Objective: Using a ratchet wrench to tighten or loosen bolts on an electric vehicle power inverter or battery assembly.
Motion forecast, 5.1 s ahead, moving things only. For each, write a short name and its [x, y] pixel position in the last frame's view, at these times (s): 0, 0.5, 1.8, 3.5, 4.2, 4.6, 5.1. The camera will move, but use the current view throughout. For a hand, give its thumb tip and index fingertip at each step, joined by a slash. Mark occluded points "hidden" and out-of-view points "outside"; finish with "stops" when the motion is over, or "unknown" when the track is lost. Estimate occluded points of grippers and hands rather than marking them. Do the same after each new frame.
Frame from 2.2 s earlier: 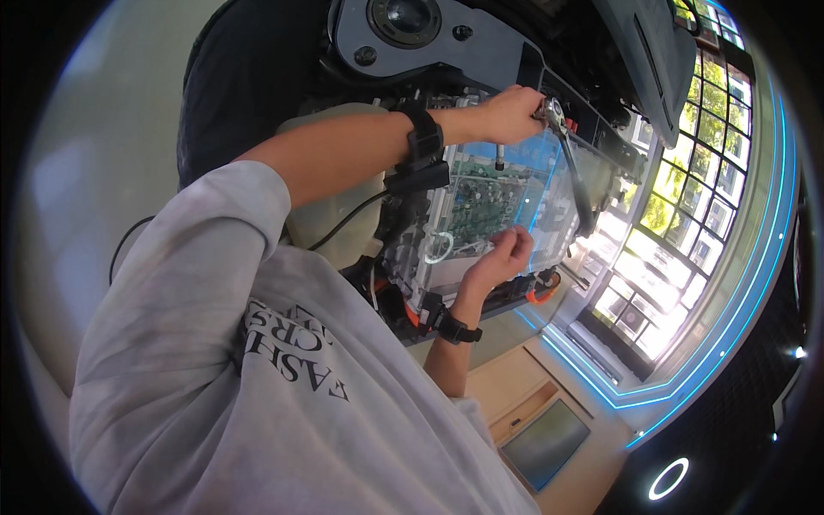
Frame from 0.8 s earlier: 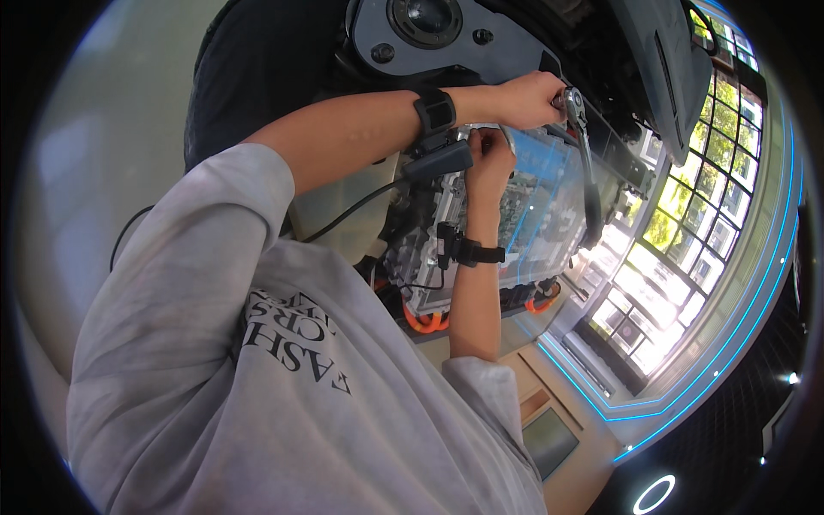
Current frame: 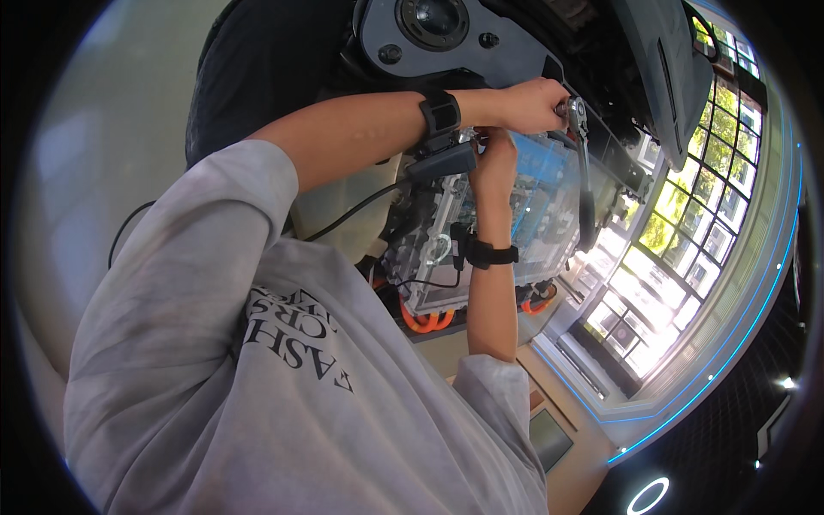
chrome ratchet wrench with black grip: [582, 152] [581, 152] [580, 154] [423, 270] [393, 343] [420, 363] [446, 345]
left hand: [571, 132]/[561, 123] [570, 133]/[563, 125] [570, 135]/[564, 127] [422, 245]/[447, 260] [377, 235]/[396, 234] [372, 238]/[377, 236] [370, 235]/[377, 234]
right hand: [477, 136]/[485, 130] [479, 135]/[484, 130] [480, 135]/[482, 129] [404, 280]/[416, 287] [394, 338]/[391, 340] [421, 357]/[413, 364] [446, 336]/[437, 347]

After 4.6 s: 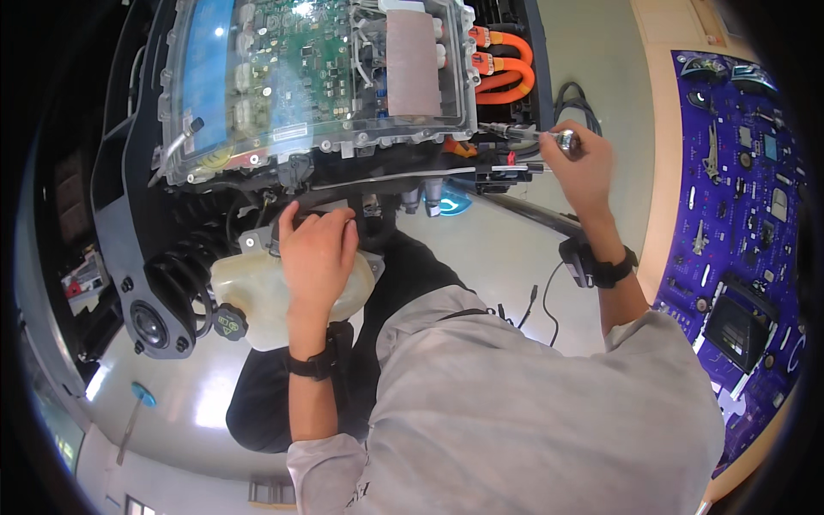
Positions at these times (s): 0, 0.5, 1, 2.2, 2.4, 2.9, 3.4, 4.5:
chrome ratchet wrench with black grip: [556, 139] [540, 77] [542, 71] [581, 298] [576, 295] [592, 293] [621, 254] [532, 61]
left hand: [352, 227]/[351, 219] [349, 229]/[347, 221] [351, 229]/[347, 226] [429, 392]/[429, 390] [443, 385]/[443, 382] [431, 362]/[429, 358] [396, 359]/[393, 354] [323, 302]/[323, 283]
right hand: [545, 137]/[556, 147] [523, 76]/[544, 90] [528, 75]/[548, 86] [562, 302]/[574, 306] [558, 297]/[571, 297] [583, 296]/[590, 298] [610, 257]/[611, 253] [518, 71]/[528, 71]

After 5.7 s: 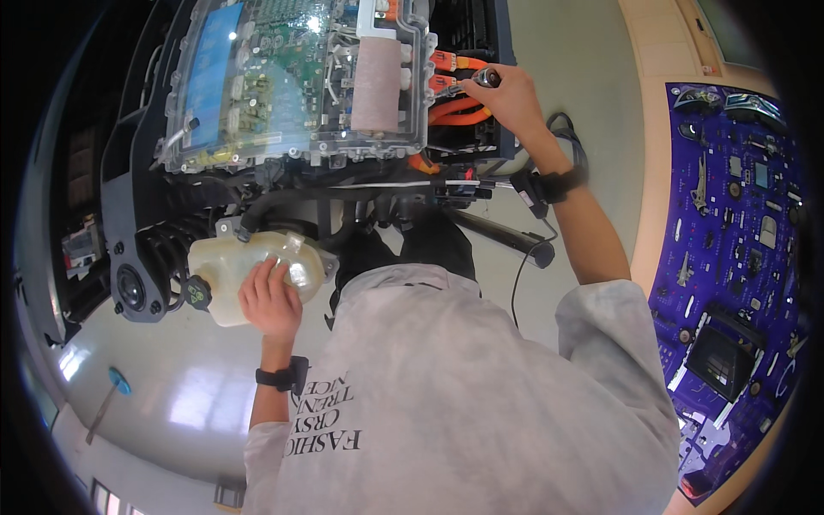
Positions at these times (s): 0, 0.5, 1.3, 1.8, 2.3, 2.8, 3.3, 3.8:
chrome ratchet wrench with black grip: [483, 79] [452, 70] [469, 71] [447, 78] [464, 125] [468, 113] [489, 86] [457, 41]
left hand: [284, 284]/[283, 265] [285, 281]/[284, 263] [280, 282]/[280, 266] [412, 95]/[408, 69] [455, 81]/[453, 87] [451, 65]/[454, 82] [462, 65]/[475, 75] [456, 78]/[455, 49]
right hand: [467, 85]/[483, 86] [440, 82]/[457, 82] [453, 71]/[469, 68] [451, 98]/[450, 59] [479, 157]/[466, 139] [486, 148]/[488, 143] [514, 100]/[515, 87] [489, 39]/[489, 30]

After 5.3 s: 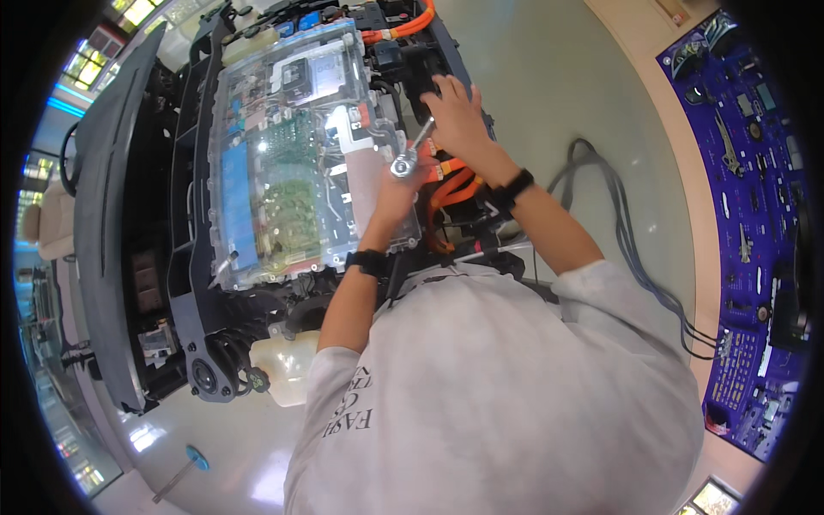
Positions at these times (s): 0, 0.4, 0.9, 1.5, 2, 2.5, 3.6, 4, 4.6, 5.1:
chrome ratchet wrench with black grip: [420, 139] [459, 167] [450, 183] [433, 167] [407, 152] [435, 168] [352, 176] [348, 174] [432, 126] [347, 178]
left hand: [432, 169]/[438, 162] [447, 176]/[454, 167] [438, 178]/[452, 167] [435, 169]/[438, 165] [429, 169]/[434, 171] [439, 171]/[446, 169] [434, 177]/[440, 172] [432, 165]/[432, 155] [444, 168]/[443, 156] [427, 177]/[431, 176]
right hand: [446, 114]/[440, 93] [479, 189]/[481, 164] [462, 211]/[467, 210] [458, 167]/[442, 145] [410, 168]/[394, 140] [432, 172]/[447, 152] [384, 188]/[360, 166] [380, 183]/[364, 173] [415, 132]/[426, 116] [374, 198]/[360, 185]

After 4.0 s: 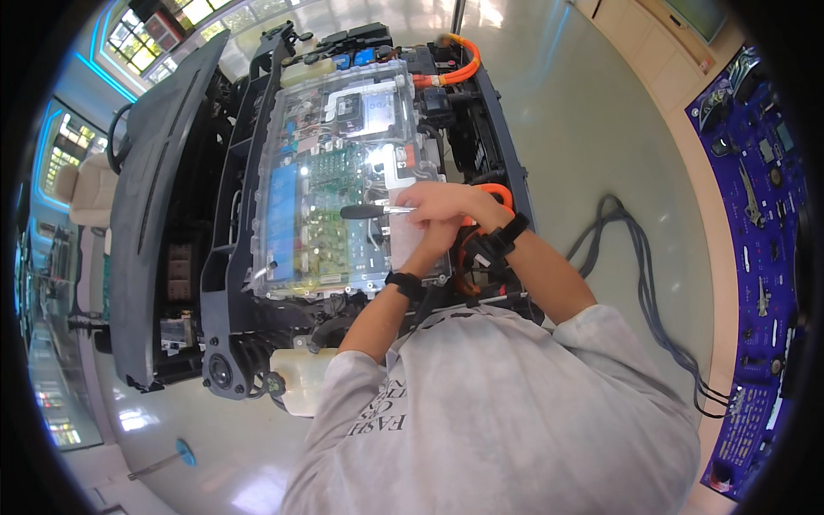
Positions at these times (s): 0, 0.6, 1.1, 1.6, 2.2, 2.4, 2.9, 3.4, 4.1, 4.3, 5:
chrome ratchet wrench with black grip: [391, 210] [471, 175] [390, 213] [453, 180] [404, 229] [408, 219] [478, 189] [407, 226] [483, 201] [405, 199] [484, 209]
left hand: [468, 211]/[469, 202] [479, 215]/[479, 204] [463, 222]/[466, 222] [475, 218]/[477, 206] [487, 206]/[491, 208] [479, 196]/[482, 196] [489, 203]/[488, 204] [466, 207]/[472, 213] [491, 209]/[491, 206] [468, 221]/[471, 219] [480, 220]/[479, 223]
right hand: [420, 221]/[406, 210] [456, 178]/[467, 165] [413, 235]/[401, 221] [448, 188]/[447, 187] [434, 233]/[421, 225] [426, 220]/[414, 197] [468, 179]/[473, 151] [427, 240]/[414, 230] [458, 192]/[468, 183] [408, 235]/[413, 224] [482, 198]/[491, 197]

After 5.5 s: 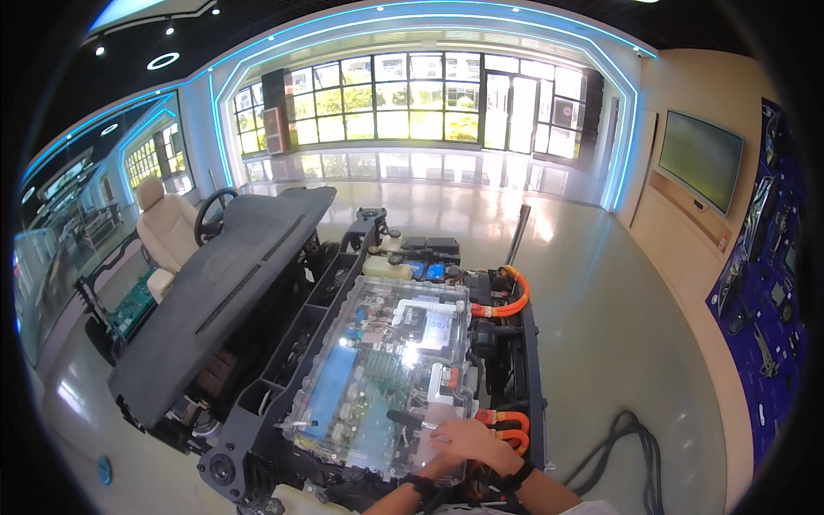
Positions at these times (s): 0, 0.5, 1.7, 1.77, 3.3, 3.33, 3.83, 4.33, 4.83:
chrome ratchet wrench with black grip: [426, 426] [505, 428] [514, 422] [511, 421] [440, 407] [449, 402] [450, 400] [484, 396] [435, 413]
left hand: [483, 438]/[485, 436] [502, 435]/[501, 437] [490, 439]/[494, 439] [489, 438]/[494, 437] [479, 433]/[481, 427] [481, 433]/[482, 427] [486, 434]/[485, 428] [486, 431]/[490, 432] [485, 439]/[488, 425]
right hand: [439, 445]/[437, 434] [500, 422]/[510, 421] [483, 425]/[498, 425] [478, 424]/[492, 423] [454, 414]/[450, 424] [459, 409]/[453, 419] [461, 411]/[459, 423] [472, 407]/[465, 412] [450, 431]/[450, 425]

